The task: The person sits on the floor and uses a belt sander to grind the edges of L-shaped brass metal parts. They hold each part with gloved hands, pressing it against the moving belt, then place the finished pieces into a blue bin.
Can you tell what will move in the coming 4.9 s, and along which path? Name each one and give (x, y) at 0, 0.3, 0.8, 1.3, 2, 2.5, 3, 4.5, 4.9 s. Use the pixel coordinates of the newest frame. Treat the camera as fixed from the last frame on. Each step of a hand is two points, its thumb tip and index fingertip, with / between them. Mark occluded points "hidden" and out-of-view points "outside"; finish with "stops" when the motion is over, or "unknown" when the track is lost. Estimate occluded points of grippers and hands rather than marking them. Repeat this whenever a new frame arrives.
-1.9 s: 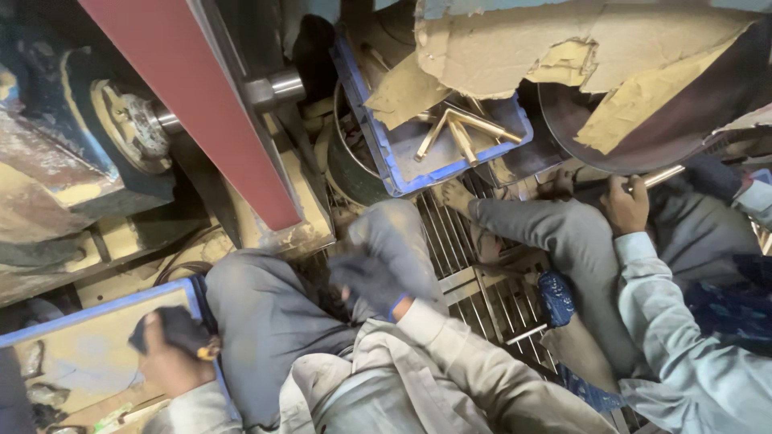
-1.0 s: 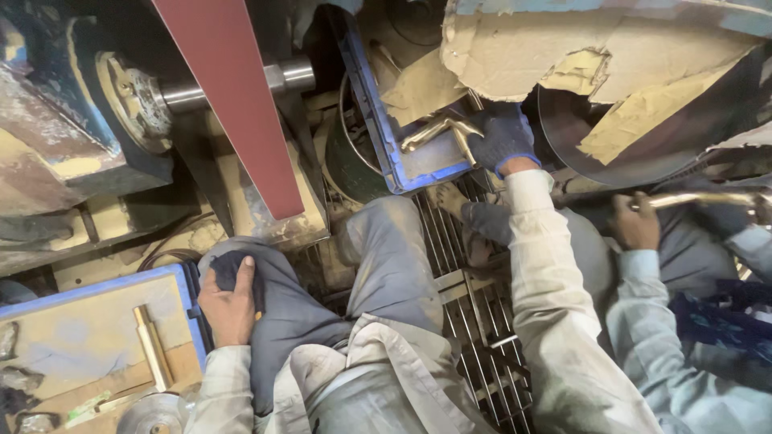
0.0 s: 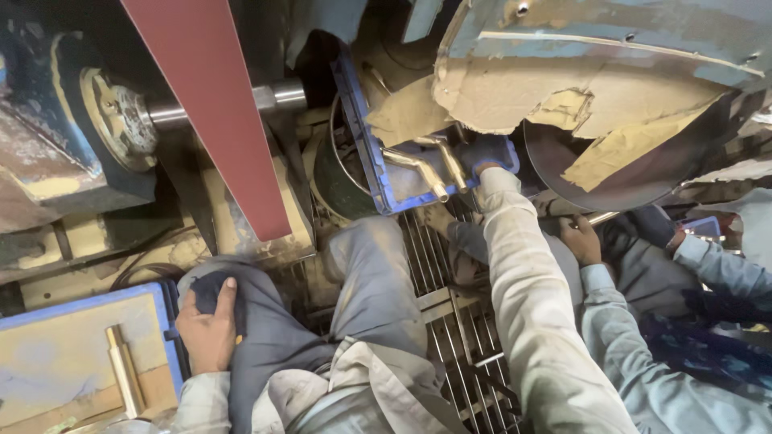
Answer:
L-shaped brass part: (461, 133) (449, 142) (459, 138) (475, 183) (292, 367) (272, 391) (284, 373) (292, 340) (259, 337)
dark cloth pad: (215, 292) (211, 291) (211, 293) (210, 299) (280, 323) (261, 331) (270, 327) (209, 351) (239, 312)
left hand: (230, 281)/(216, 284) (231, 281)/(217, 284) (229, 282)/(210, 286) (229, 290)/(218, 291) (305, 329)/(292, 308) (284, 327)/(281, 319) (291, 321)/(285, 310) (238, 353)/(199, 330) (260, 320)/(232, 291)
right hand: (456, 143)/(476, 138) (451, 145)/(462, 132) (456, 146)/(470, 145) (490, 206)/(490, 197) (367, 334)/(369, 330) (348, 325)/(353, 285) (339, 295)/(341, 268) (348, 280)/(355, 252) (340, 271)/(346, 243)

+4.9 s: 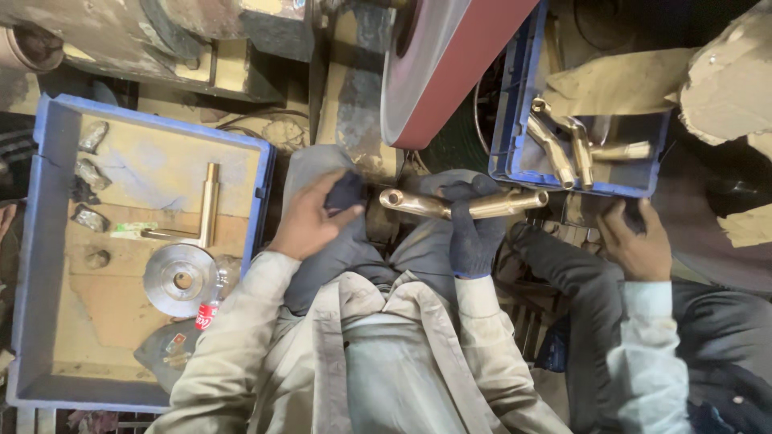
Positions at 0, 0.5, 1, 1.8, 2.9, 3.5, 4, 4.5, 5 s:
L-shaped brass part: (458, 209) (446, 178) (443, 166) (440, 166) (441, 162) (425, 156) (410, 154) (429, 166) (431, 167)
dark cloth pad: (345, 193) (381, 176) (382, 172) (385, 170) (383, 166) (376, 159) (368, 158) (373, 173) (378, 171)
left hand: (359, 210)/(348, 170) (392, 177)/(395, 168) (394, 163)/(397, 163) (396, 159)/(397, 163) (387, 150)/(392, 156) (375, 144)/(381, 150) (367, 142)/(370, 148) (378, 166)/(387, 148) (380, 156)/(391, 151)
right hand: (457, 204)/(476, 181) (459, 155)/(472, 141) (464, 136)/(469, 129) (454, 140)/(450, 117) (468, 118)/(457, 122) (448, 112)/(442, 112) (439, 118)/(432, 120) (447, 143)/(449, 137) (462, 126)/(452, 123)

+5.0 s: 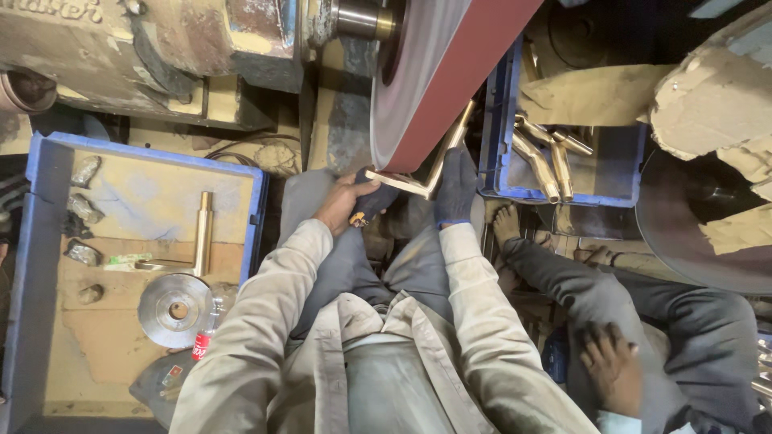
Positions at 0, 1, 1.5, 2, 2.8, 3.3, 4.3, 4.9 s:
L-shaped brass part: (427, 190) (408, 184) (420, 187) (418, 186) (419, 184) (419, 182) (428, 183) (402, 177)
left hand: (378, 182)/(387, 177) (368, 173)/(375, 180) (377, 178)/(382, 180) (374, 177)/(381, 181) (379, 178)/(384, 181) (380, 178)/(383, 179) (388, 183)/(389, 181) (369, 186)/(370, 176)
right hand: (454, 151)/(445, 148) (433, 145)/(426, 147) (442, 141)/(437, 141) (436, 142)/(432, 134) (443, 144)/(442, 130) (442, 145)/(442, 135) (455, 150)/(450, 148) (429, 142)/(436, 128)

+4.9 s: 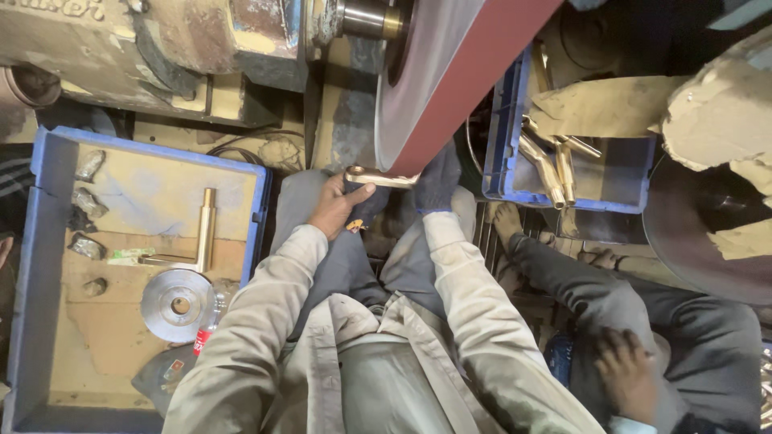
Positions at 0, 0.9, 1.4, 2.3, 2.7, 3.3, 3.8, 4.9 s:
L-shaped brass part: (405, 181) (464, 256) (451, 235) (422, 187) (402, 187) (427, 187) (415, 186) (434, 196)
dark cloth pad: (367, 199) (377, 242) (369, 234) (367, 197) (353, 194) (373, 197) (357, 198) (374, 205)
left hand: (372, 189)/(373, 178) (393, 257)/(400, 220) (379, 238)/(386, 207) (374, 189)/(377, 182) (361, 185)/(363, 175) (380, 192)/(384, 183) (366, 192)/(370, 180) (379, 198)/(387, 186)
right hand: (434, 146)/(441, 132) (454, 257)/(466, 229) (447, 239)/(455, 221) (430, 191)/(437, 173) (416, 181)/(422, 163) (436, 191)/(443, 178) (423, 188)/(430, 171) (448, 187)/(444, 187)

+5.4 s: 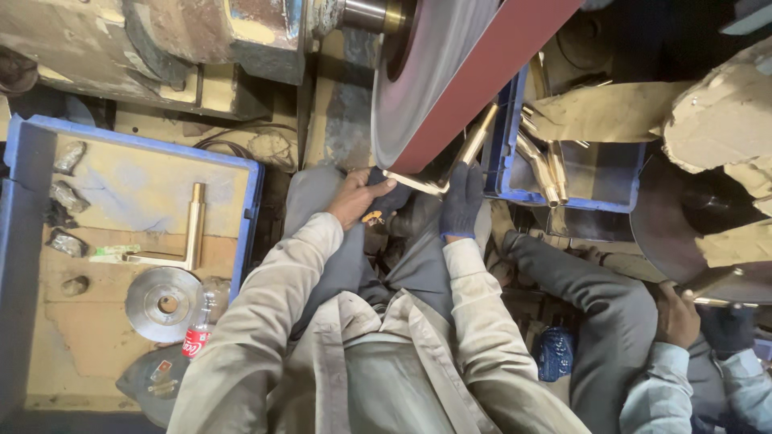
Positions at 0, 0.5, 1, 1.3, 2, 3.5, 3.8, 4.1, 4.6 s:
L-shaped brass part: (443, 188) (437, 184) (418, 179) (426, 181) (414, 177) (408, 177) (418, 180) (408, 178) (416, 182)
dark cloth pad: (387, 193) (383, 193) (380, 190) (379, 191) (375, 189) (370, 187) (365, 192) stops
left hand: (393, 181)/(396, 182) (387, 183)/(393, 181) (384, 177)/(388, 182) (384, 179)/(389, 180) (380, 174)/(385, 180) (372, 170)/(376, 178) (367, 177)/(373, 169) (367, 171)/(371, 177) (366, 179)/(373, 175)
right hand: (458, 172)/(460, 163) (454, 160)/(457, 156) (444, 149)/(439, 149) (447, 154)/(446, 155) (439, 146)/(437, 147) (426, 147)/(426, 146) (443, 151)/(440, 145) (428, 151)/(427, 151) (441, 153)/(441, 142)

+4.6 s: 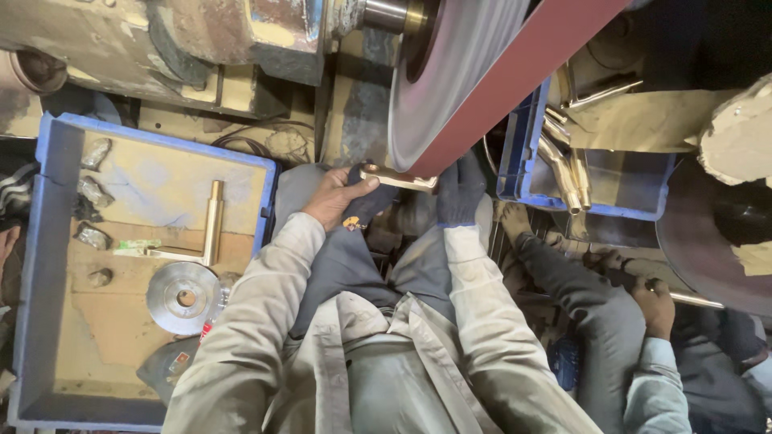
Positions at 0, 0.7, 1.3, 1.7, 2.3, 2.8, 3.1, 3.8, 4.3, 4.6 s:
L-shaped brass part: (425, 184) (417, 205) (428, 284) (422, 293) (405, 256) (401, 248) (400, 247) (399, 241) (408, 216) (409, 262)
dark cloth pad: (368, 195) (360, 209) (365, 252) (377, 257) (380, 213) (382, 206) (383, 205) (380, 202) (379, 203) (379, 227)
left hand: (374, 180)/(381, 176) (364, 178)/(374, 184) (366, 212)/(390, 221) (387, 227)/(399, 226) (395, 198)/(402, 196) (394, 189)/(401, 186) (394, 190)/(404, 187) (388, 180)/(398, 180) (384, 178)/(393, 186) (388, 206)/(396, 203)
right hand: (452, 156)/(451, 144) (437, 184)/(436, 181) (447, 295)/(455, 272) (457, 283)/(461, 266) (448, 259)/(429, 256) (444, 248)/(430, 242) (443, 246)/(426, 243) (438, 241)/(422, 241) (454, 212)/(438, 212) (456, 255)/(437, 255)

